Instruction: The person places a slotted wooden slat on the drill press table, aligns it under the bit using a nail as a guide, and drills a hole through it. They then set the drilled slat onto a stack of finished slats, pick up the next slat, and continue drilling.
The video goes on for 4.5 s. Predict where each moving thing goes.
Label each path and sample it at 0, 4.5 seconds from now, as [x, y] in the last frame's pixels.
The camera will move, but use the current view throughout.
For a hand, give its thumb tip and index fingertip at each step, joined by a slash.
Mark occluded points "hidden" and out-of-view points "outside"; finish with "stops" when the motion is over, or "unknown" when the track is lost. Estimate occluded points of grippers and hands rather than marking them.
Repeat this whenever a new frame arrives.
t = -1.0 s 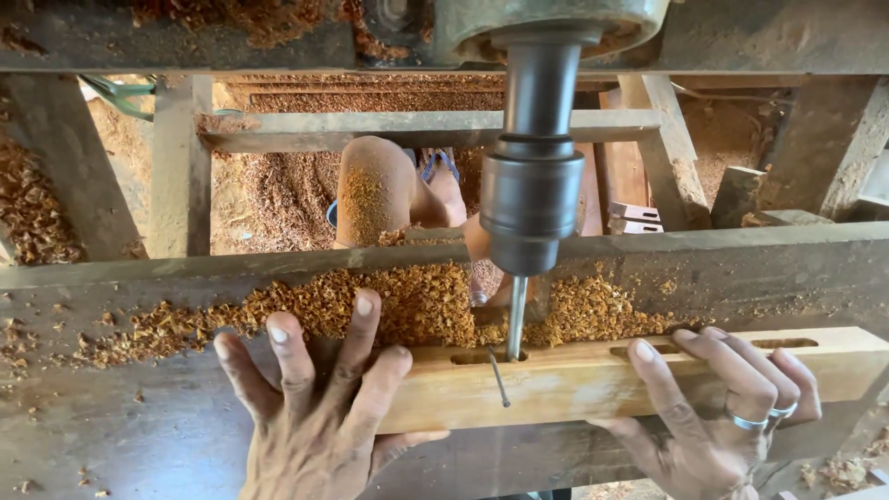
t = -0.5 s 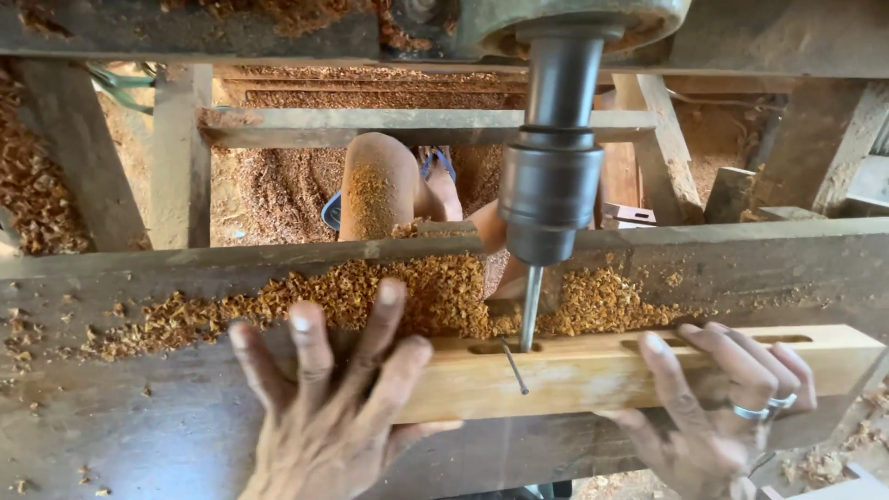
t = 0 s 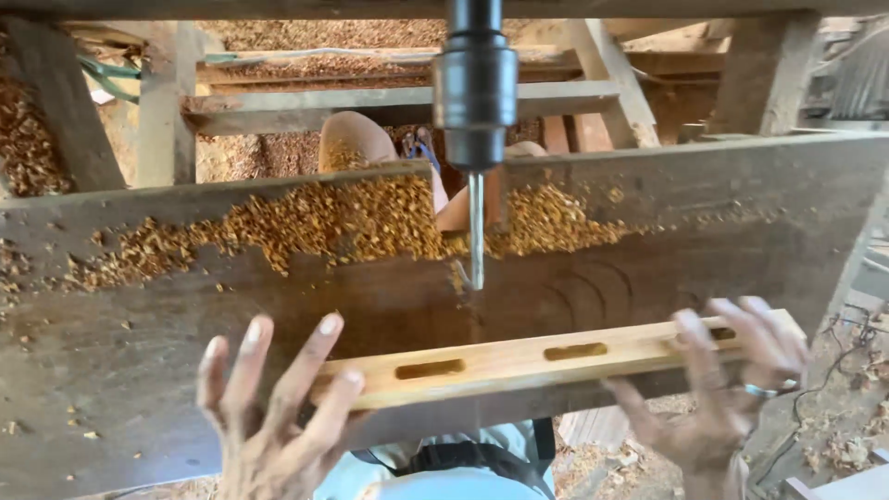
left hand: [375, 404]/[352, 365] outside
right hand: [598, 379]/[679, 314] outside/[599, 434]

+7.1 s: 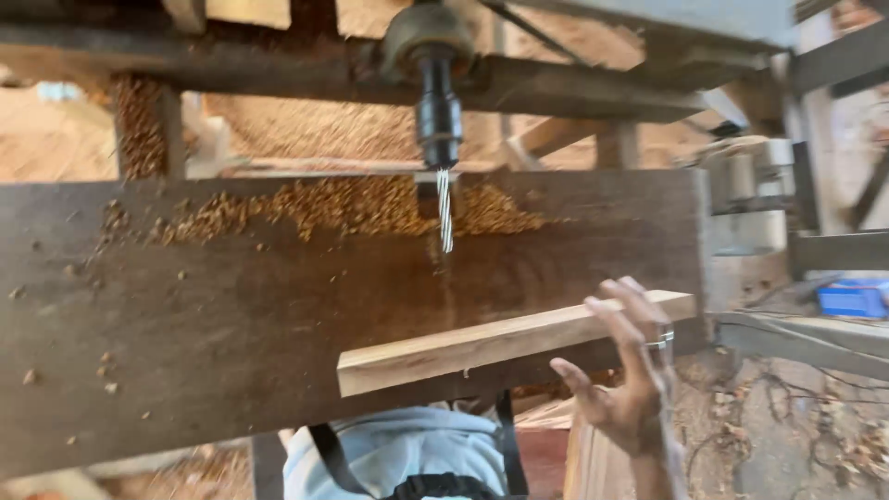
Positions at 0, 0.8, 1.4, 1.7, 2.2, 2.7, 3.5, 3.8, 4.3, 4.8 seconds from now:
plain wooden slat: [517, 340] [500, 262] [500, 219] [497, 219] [495, 215] [495, 212] [490, 206] stops
right hand: [554, 355]/[593, 302] [503, 282]/[532, 233] [461, 256]/[514, 217] [464, 253]/[516, 211] [464, 245]/[515, 209] [462, 248]/[513, 206] [460, 238]/[507, 195] [457, 233]/[506, 191] stops

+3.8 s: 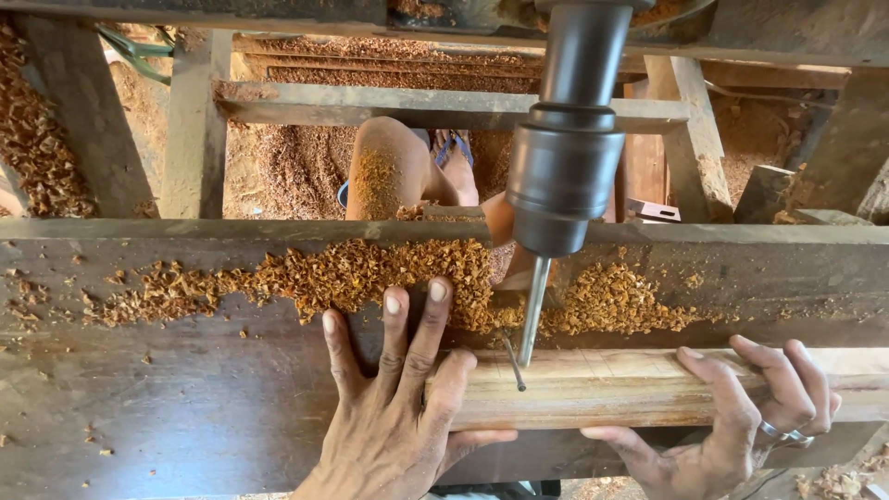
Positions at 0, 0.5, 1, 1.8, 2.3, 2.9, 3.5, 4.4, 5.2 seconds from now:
plain wooden slat: [667, 387] [674, 388] [675, 386] [676, 381] [676, 377] [715, 435] [664, 417] [664, 405] [656, 391]
left hand: [509, 440]/[458, 351] [512, 439]/[459, 348] [511, 435]/[460, 341] [512, 432]/[460, 337] [512, 425]/[460, 331] [510, 455]/[457, 361] [448, 458]/[419, 409] [452, 366]/[428, 349] [450, 338]/[428, 325]
right hand: [591, 427]/[699, 352] [597, 428]/[699, 351] [595, 424]/[698, 353] [590, 421]/[696, 352] [593, 416]/[700, 348] [603, 458]/[718, 381] [573, 445]/[675, 378] [582, 438]/[684, 368] [578, 429]/[681, 359]

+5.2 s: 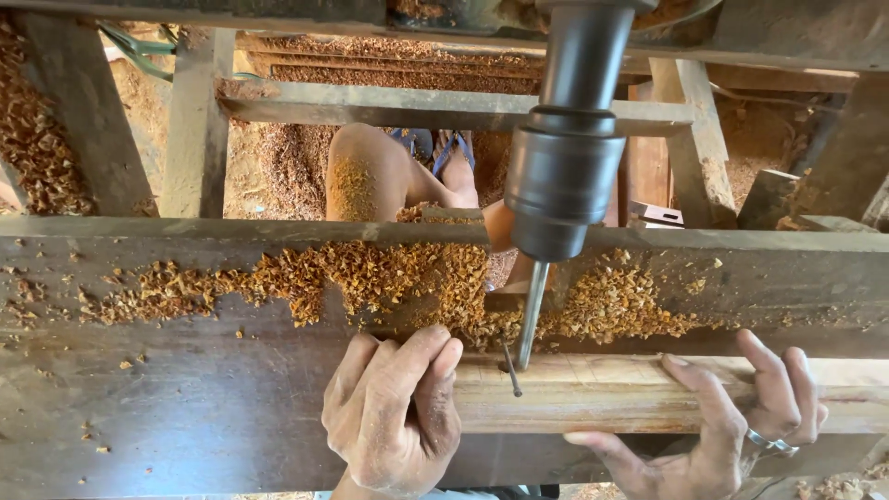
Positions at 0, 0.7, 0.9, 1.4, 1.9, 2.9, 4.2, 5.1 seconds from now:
plain wooden slat: [660, 394] [658, 388] [661, 387] [667, 393] outside [697, 428] [687, 401] [689, 395]
left hand: [451, 335]/[429, 321] [455, 327]/[430, 314] [456, 325]/[433, 311] [457, 321]/[434, 308] [437, 409]/[434, 404] [457, 344]/[442, 349] [449, 339]/[451, 333] [453, 330]/[454, 333]
right hand: [580, 433]/[686, 364] [580, 427]/[686, 357] [580, 426]/[688, 358] [582, 425]/[695, 359] [589, 483]/[715, 404] [587, 457]/[705, 396] [593, 438]/[707, 372] [593, 433]/[707, 366]

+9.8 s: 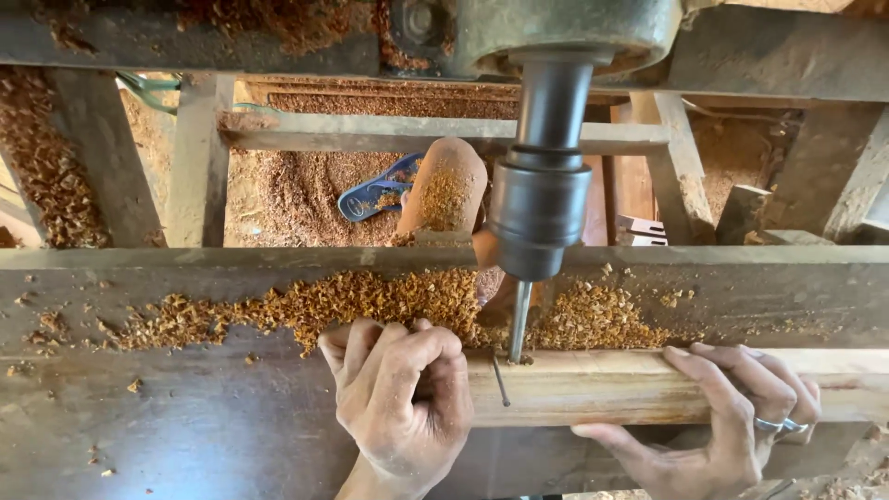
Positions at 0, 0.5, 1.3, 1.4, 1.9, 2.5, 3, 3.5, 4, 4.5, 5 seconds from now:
plain wooden slat: [658, 387] [666, 391] [646, 390] [645, 390] [641, 384] [633, 382] [628, 371] [635, 372] [632, 366] [640, 367] [654, 417]
left hand: [438, 327]/[446, 338] [438, 333]/[446, 342] [415, 338]/[428, 354] [415, 336]/[426, 353] [414, 334]/[426, 348] [410, 329]/[427, 345] [410, 321]/[428, 334] [411, 319]/[431, 331] [413, 312]/[430, 326] [421, 313]/[430, 323] [416, 344]/[423, 361]
right hand: [577, 422]/[681, 357] [577, 426]/[675, 365] [567, 431]/[660, 368] [566, 430]/[659, 367] [566, 427]/[656, 361] [562, 422]/[654, 355] [559, 417]/[654, 351] [559, 416]/[654, 352] [558, 409]/[654, 344] [563, 409]/[662, 344] [566, 448]/[666, 383]

